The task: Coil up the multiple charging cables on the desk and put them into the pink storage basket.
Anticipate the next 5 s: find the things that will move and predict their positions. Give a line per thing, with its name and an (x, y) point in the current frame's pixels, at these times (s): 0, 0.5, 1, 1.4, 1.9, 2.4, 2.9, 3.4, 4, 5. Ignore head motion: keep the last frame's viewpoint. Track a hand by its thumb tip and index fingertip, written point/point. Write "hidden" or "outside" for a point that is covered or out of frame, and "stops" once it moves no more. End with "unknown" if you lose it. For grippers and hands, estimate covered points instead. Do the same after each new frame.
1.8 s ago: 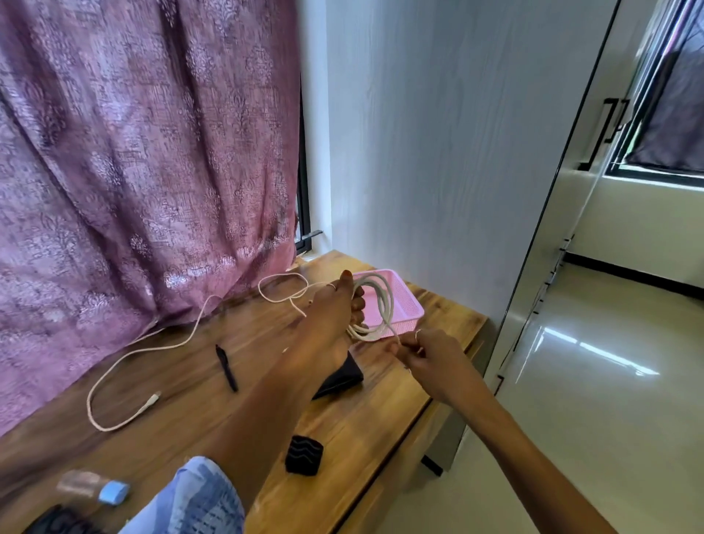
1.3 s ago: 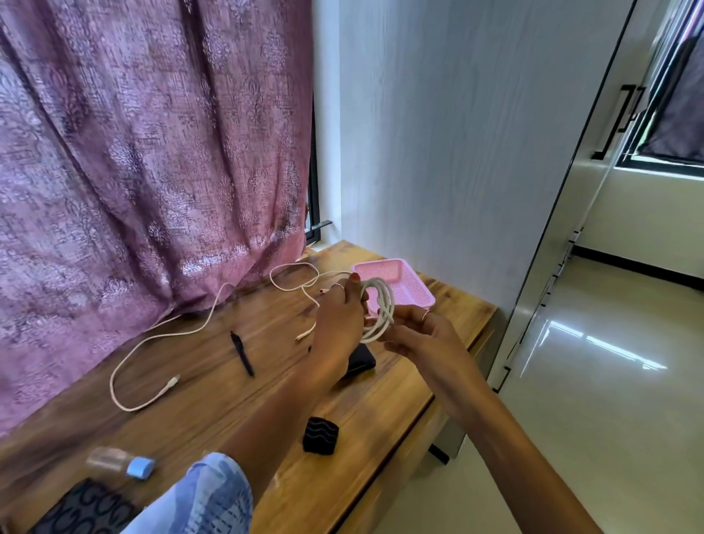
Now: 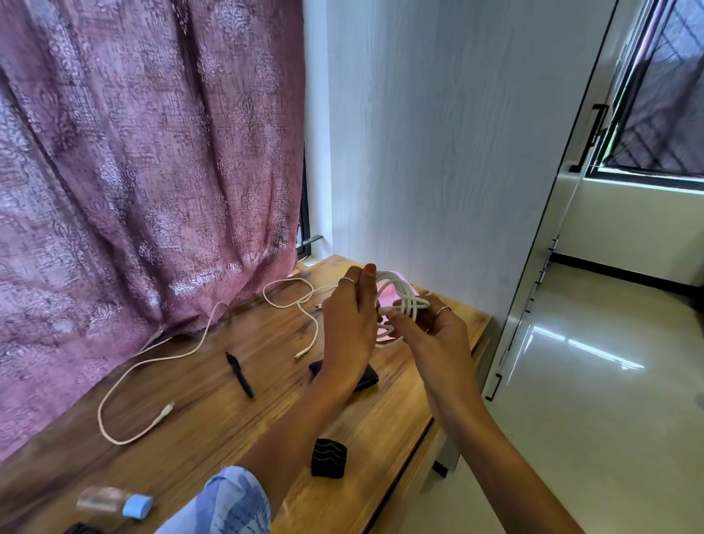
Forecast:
white charging cable: (398, 305) (359, 313) (368, 322) (387, 323) (383, 284) (380, 289) (376, 297) stops
white charging cable: (297, 299) (297, 299) (297, 299) (297, 299) (297, 299) (297, 299) (297, 299) (297, 299) (297, 299) (313, 314)
left hand: (371, 264)/(382, 287) (333, 265)/(356, 288) (374, 300)/(364, 294) (386, 305)/(391, 309) (380, 282)/(374, 281) (384, 294)/(373, 282) (376, 306)/(369, 303) (378, 304)/(365, 289) (306, 310)/(293, 314) (286, 257)/(299, 265)
right hand: (390, 303)/(393, 287) (357, 302)/(352, 291) (369, 324)/(359, 319) (379, 332)/(386, 309) (396, 282)/(392, 276) (388, 293)/(383, 288) (387, 299)/(373, 295) (378, 301)/(370, 293) (322, 304)/(303, 306) (307, 251)/(285, 250)

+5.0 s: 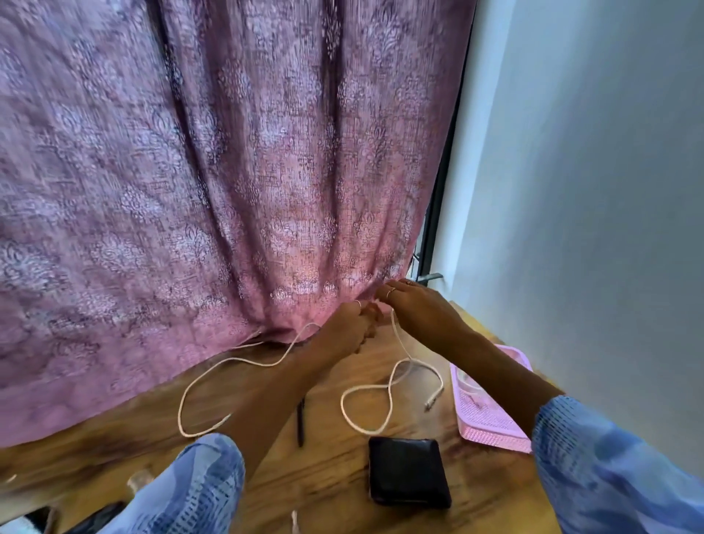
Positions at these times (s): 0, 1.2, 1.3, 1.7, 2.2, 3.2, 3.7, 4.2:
white charging cable: (394, 374) (329, 269) (340, 263) (343, 245) (337, 239) (327, 241) (336, 287) (354, 270)
left hand: (371, 310)/(381, 324) (333, 191)/(351, 175) (333, 209)/(346, 207) (305, 245)/(322, 258) (330, 223)/(348, 258) (357, 254)/(362, 207) (354, 311)/(326, 285) (339, 258)/(335, 321)
right hand: (399, 307)/(373, 299) (326, 265)/(322, 268) (330, 259)/(325, 256) (348, 242)/(340, 235) (354, 224)/(340, 237) (345, 302)/(352, 314) (409, 304)/(403, 303) (451, 308)/(435, 293)

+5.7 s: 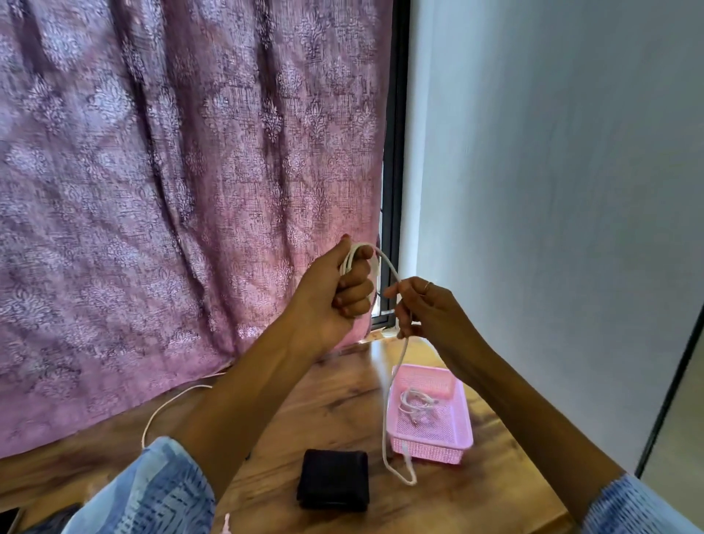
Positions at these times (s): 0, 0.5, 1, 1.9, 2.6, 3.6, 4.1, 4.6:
white charging cable: (368, 259) (366, 282) (377, 281) (388, 306) (324, 295) (269, 350) (306, 363) (307, 395)
left hand: (352, 237)/(370, 257) (372, 238)/(390, 233) (398, 280)/(392, 283) (405, 271)/(431, 300) (350, 312)/(358, 293) (252, 310)/(240, 355) (300, 306)/(288, 348) (305, 336)/(313, 371)
right hand: (402, 283)/(384, 298) (365, 343)/(357, 363) (394, 302)/(399, 301) (420, 275)/(404, 310) (316, 368)/(321, 375) (296, 315)/(293, 305) (317, 360)/(299, 349) (303, 378)/(295, 378)

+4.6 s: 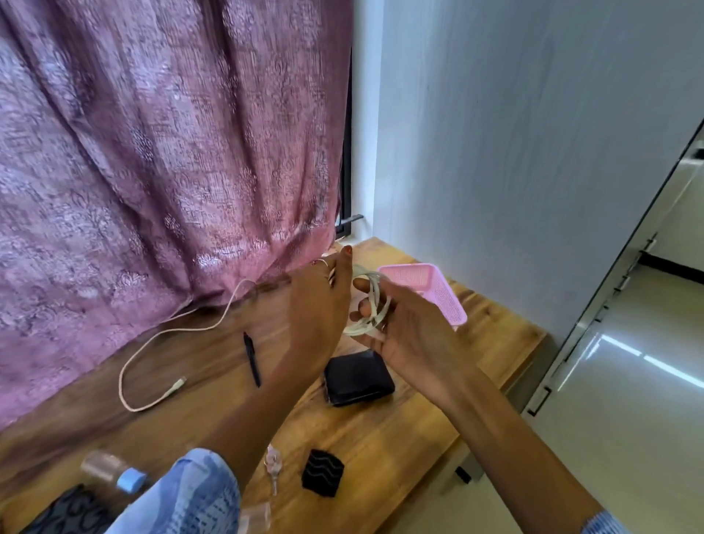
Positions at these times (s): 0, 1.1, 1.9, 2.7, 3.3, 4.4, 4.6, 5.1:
white charging cable: (368, 304) (320, 303) (408, 279) (425, 274) (426, 298) (422, 317) stops
left hand: (346, 244)/(362, 279) (327, 257)/(321, 287) (393, 238)/(397, 275) (409, 254)/(416, 278) (418, 297)/(417, 288) (404, 310)/(406, 298) (396, 290)/(395, 286) (278, 343)/(269, 343)
right hand: (368, 287)/(350, 290) (422, 294)/(400, 284) (416, 288)/(404, 284) (425, 267)/(421, 266) (429, 296)/(426, 282) (429, 308)/(421, 308) (412, 299)/(402, 296) (316, 347)/(308, 347)

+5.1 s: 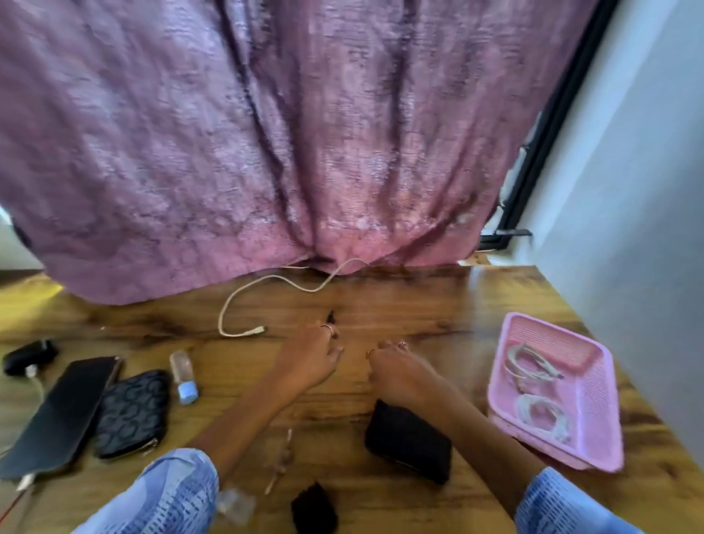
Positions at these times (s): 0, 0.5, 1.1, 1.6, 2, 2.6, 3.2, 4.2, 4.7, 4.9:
white charging cable: (277, 277) (277, 277) (306, 300) (312, 219) (288, 177) (265, 156) (244, 49) (286, 95) (287, 164) (265, 144)
left hand: (343, 346)/(338, 339) (202, 346)/(200, 347) (242, 296)/(246, 312) (244, 223)/(261, 239) (158, 163)/(192, 179) outside/(16, 13) outside (113, 32)/(186, 104) (89, 3)/outside (120, 41)/outside
right hand: (377, 374)/(373, 366) (244, 347)/(242, 332) (242, 317)/(239, 321) (295, 264)/(303, 226) (248, 225)/(258, 215) (226, 185)/(212, 190) (239, 183)/(235, 190) (190, 28)/(212, 25) (220, 148)/(198, 153) (179, 175)/(157, 171)

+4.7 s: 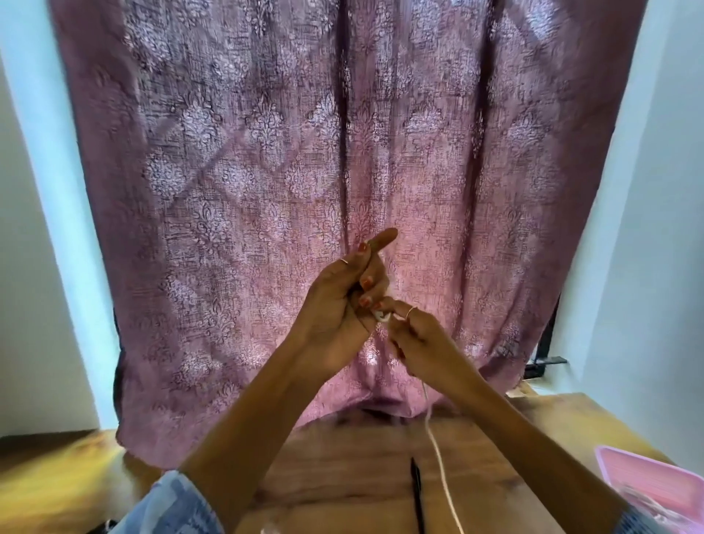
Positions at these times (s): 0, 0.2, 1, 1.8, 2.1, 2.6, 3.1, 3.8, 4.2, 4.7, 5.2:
white charging cable: (382, 316) (361, 303) (371, 335) (437, 348) (470, 323) (546, 393) (657, 453) (599, 429) (594, 395) (599, 428) (647, 436)
left hand: (375, 250)/(406, 235) (367, 263)/(375, 235) (376, 298)/(376, 338) (455, 309)/(472, 284) (492, 325)/(495, 298) (582, 414)/(558, 407) (658, 421)/(689, 491) (608, 391)/(647, 395) (606, 399)/(625, 388) (619, 436)/(623, 437) (670, 440)/(683, 491)
right hand: (384, 317)/(368, 321) (365, 340)/(347, 337) (366, 337)/(364, 329) (450, 384)/(429, 367) (481, 429)/(461, 411) (588, 461)/(575, 447) (668, 407)/(663, 410) (584, 479)/(606, 499) (617, 521)/outside (660, 508)/(646, 516) (661, 447)/(630, 433)

